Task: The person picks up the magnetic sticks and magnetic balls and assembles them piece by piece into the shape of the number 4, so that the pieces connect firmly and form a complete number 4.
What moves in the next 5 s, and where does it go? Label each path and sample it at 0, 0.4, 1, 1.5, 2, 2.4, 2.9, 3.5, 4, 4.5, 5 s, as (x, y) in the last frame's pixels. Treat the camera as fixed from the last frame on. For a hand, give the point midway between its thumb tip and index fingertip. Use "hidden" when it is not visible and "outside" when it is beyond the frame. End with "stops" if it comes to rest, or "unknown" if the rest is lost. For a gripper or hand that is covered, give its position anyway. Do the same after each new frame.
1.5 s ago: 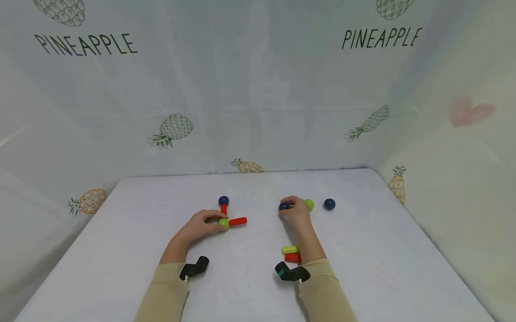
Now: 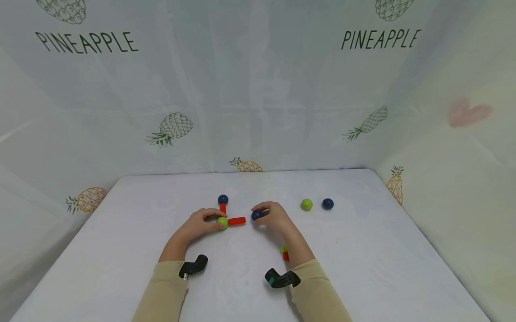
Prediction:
right hand: (253, 219) (249, 222) (251, 221) (251, 221) (252, 221) (258, 221) (268, 227) (282, 242) (286, 252) stops

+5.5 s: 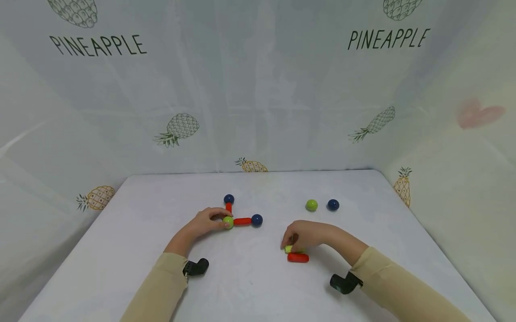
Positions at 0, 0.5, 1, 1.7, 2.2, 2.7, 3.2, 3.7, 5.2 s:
lime green magnetic stick: (293, 250) (293, 247) (287, 234) (277, 215) (270, 208) (264, 203) (258, 203) (256, 204) (256, 210)
right hand: (288, 255) (287, 251) (281, 237) (272, 216) (264, 208) (261, 201) (258, 201) (256, 201) (256, 208)

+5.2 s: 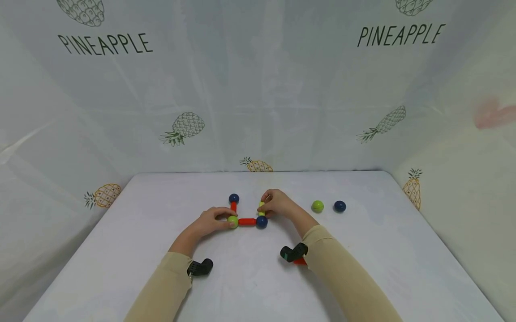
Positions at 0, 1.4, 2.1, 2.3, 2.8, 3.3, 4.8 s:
right hand: (261, 208) (267, 204) (284, 203) (291, 203) (311, 200) (331, 198) (343, 206)

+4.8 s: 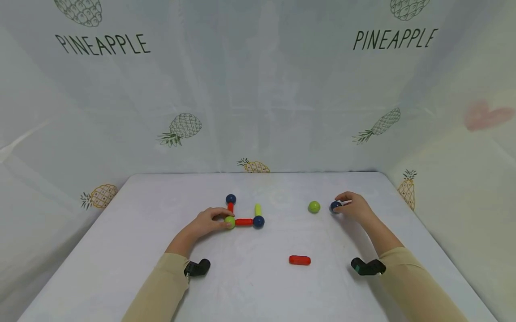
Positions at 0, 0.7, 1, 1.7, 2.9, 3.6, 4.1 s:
dark blue magnetic ball: (335, 207) (335, 206) (336, 205) (329, 200) (296, 195) (280, 196) (272, 196)
right hand: (339, 207) (337, 208) (337, 208) (329, 202) (296, 197) (279, 198) (271, 196)

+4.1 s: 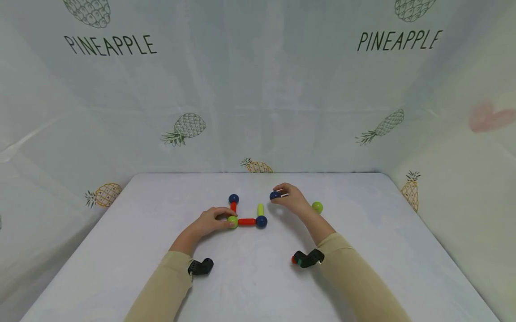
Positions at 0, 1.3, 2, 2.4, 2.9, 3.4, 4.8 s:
dark blue magnetic ball: (275, 196) (264, 198) (262, 198) stops
right hand: (274, 196) (263, 198) stops

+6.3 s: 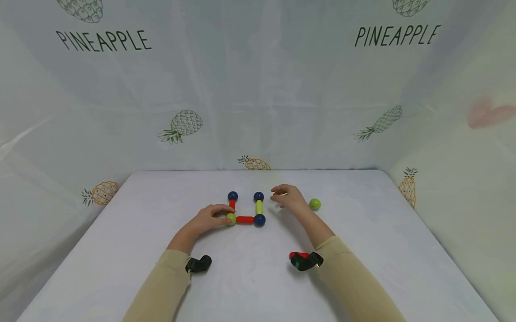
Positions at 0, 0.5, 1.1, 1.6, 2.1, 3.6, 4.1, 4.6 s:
red magnetic stick: (299, 255) (299, 255) (299, 255) (299, 255) (299, 255) (291, 249) (278, 243) (268, 241)
right hand: (272, 196) (279, 203) (283, 226) (288, 245) (291, 256) (286, 254) (275, 244) (264, 241)

